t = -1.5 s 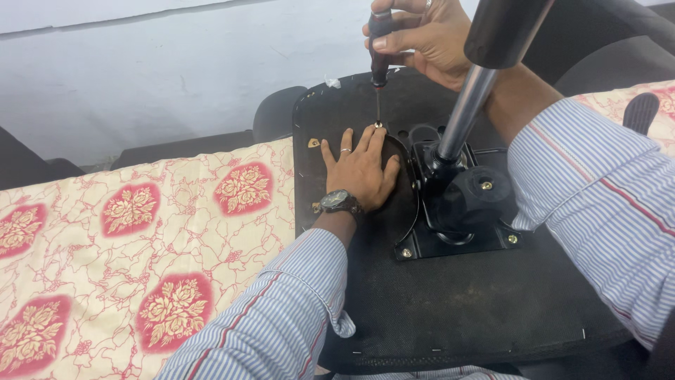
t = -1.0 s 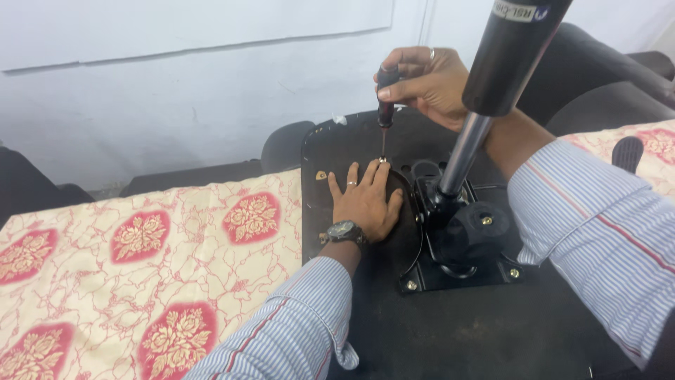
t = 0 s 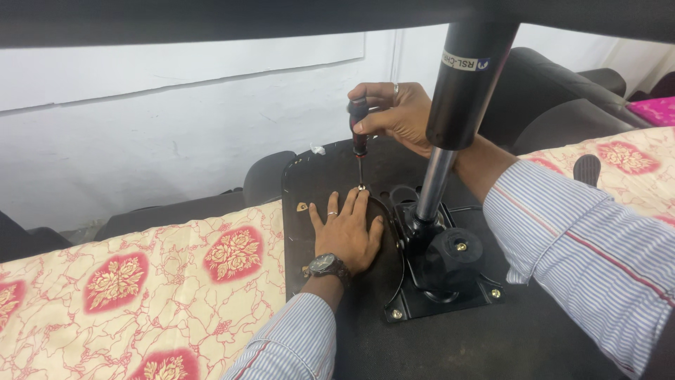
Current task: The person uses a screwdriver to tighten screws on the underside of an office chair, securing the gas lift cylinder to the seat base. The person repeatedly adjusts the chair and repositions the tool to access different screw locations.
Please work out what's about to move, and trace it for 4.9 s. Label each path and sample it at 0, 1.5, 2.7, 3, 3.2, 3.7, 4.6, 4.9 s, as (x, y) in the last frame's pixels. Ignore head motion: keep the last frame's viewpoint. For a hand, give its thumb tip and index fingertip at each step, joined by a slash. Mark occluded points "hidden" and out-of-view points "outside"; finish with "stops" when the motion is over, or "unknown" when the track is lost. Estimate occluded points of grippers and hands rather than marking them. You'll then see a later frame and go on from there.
right hand: (359, 124)/(350, 100) (357, 114)/(353, 94) (445, 98)/(444, 92) (450, 107)/(449, 102) (450, 106)/(449, 102) (450, 107)/(448, 102) (447, 100)/(446, 96) (448, 106)/(447, 102)

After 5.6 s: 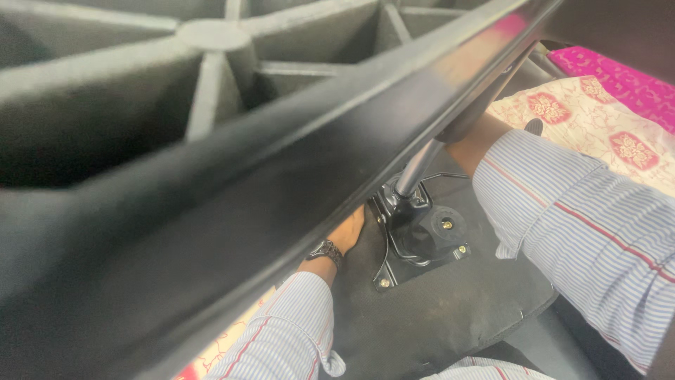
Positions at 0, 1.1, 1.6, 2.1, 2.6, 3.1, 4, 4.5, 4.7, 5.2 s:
red and black screwdriver: hidden hidden hidden hidden hidden hidden hidden (326, 132) (323, 115) (328, 104)
black chair base with gas lift cylinder: (483, 103) (483, 103) (483, 103) (483, 103) (483, 103) (483, 103) (512, 33) (481, 46) (473, 51) (464, 48)
left hand: (360, 198)/(357, 197) (362, 202)/(359, 196) (364, 204)/(361, 200) (360, 202)/(356, 198) (344, 195)/(339, 192) (319, 175)/(313, 173) (339, 148)/(332, 146) (335, 150)/(331, 151) stops
right hand: (409, 60)/(407, 55) (413, 63)/(410, 60) (411, 65)/(409, 63) (407, 65)/(404, 63) (397, 63)/(394, 62) (382, 53)/(378, 53) (465, 76)/(472, 57) (450, 66)/(467, 47) (445, 66)/(458, 48) (432, 63)/(455, 40)

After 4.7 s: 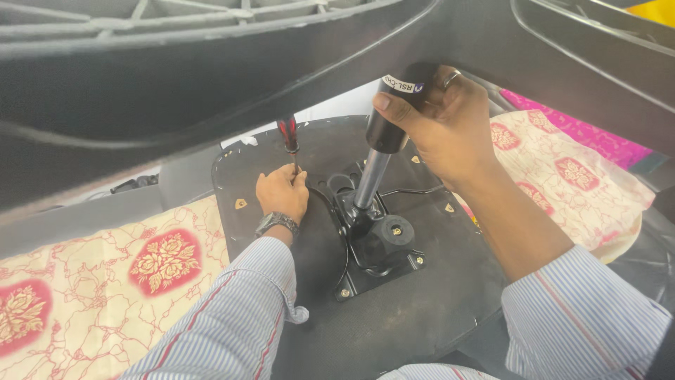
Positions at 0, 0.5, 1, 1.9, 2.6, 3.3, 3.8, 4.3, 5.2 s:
red and black screwdriver: (290, 140) (295, 130) (306, 132) (298, 136) (303, 133) (300, 123) stops
right hand: (382, 99)/(394, 84) (371, 96)/(391, 78) (364, 89)/(390, 72) (288, 120)/(292, 88) (287, 117)/(299, 90) (283, 128)/(299, 100) (278, 129)/(297, 103) (277, 129)/(295, 105) (283, 123)/(297, 102)

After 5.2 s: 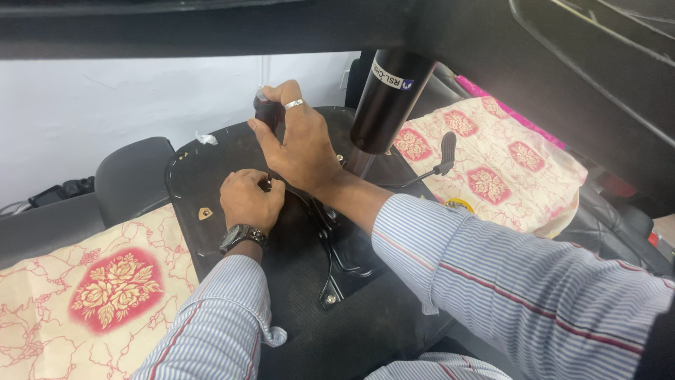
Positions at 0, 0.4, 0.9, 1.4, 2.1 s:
right hand: (249, 121)/(264, 96) (249, 122)/(261, 96) (246, 119)/(256, 90) (241, 118)/(251, 88) (238, 124)/(255, 98)

